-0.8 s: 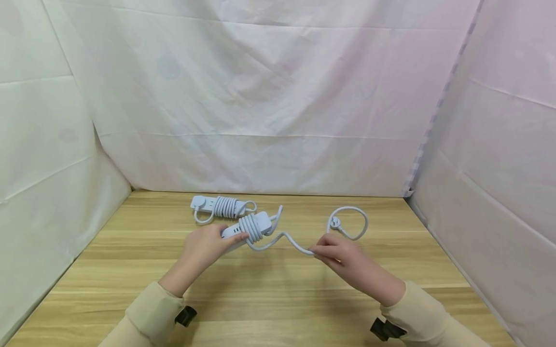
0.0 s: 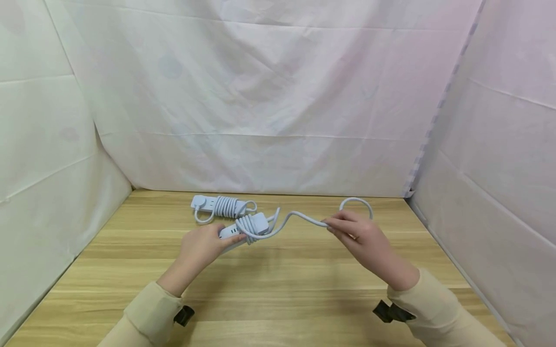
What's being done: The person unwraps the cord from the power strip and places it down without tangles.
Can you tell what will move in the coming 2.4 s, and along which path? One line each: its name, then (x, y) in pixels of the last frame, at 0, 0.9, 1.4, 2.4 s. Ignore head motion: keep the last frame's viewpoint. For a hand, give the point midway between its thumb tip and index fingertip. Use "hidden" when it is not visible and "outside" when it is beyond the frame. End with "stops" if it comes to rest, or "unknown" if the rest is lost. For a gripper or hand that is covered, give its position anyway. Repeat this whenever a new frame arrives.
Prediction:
left hand: (233, 241) (238, 252) (238, 251) (241, 243)
right hand: (327, 230) (342, 202) (347, 203) (333, 219)

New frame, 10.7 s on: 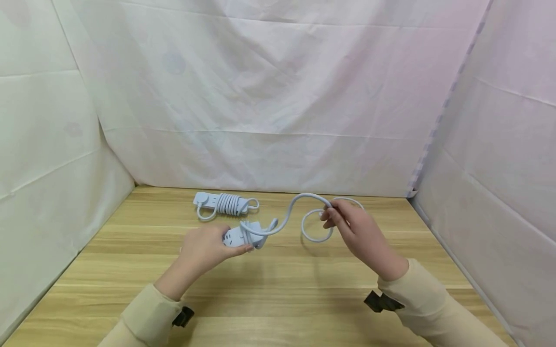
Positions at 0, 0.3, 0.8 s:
right hand: (327, 214) (333, 203) (342, 211)

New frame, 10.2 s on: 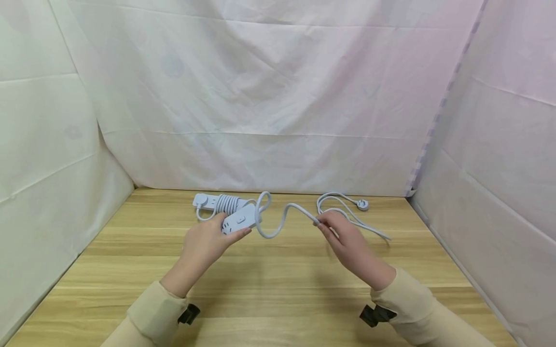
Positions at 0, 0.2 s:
right hand: (318, 227) (327, 220)

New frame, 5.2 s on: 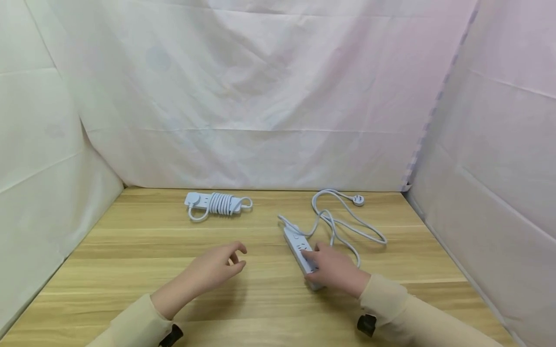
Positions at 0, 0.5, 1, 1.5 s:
white power strip with cord: (303, 254) (319, 239) (321, 226) (320, 214)
left hand: (246, 261) (228, 259) (217, 252) (194, 242)
right hand: (304, 268) (329, 251) (333, 233) (335, 221)

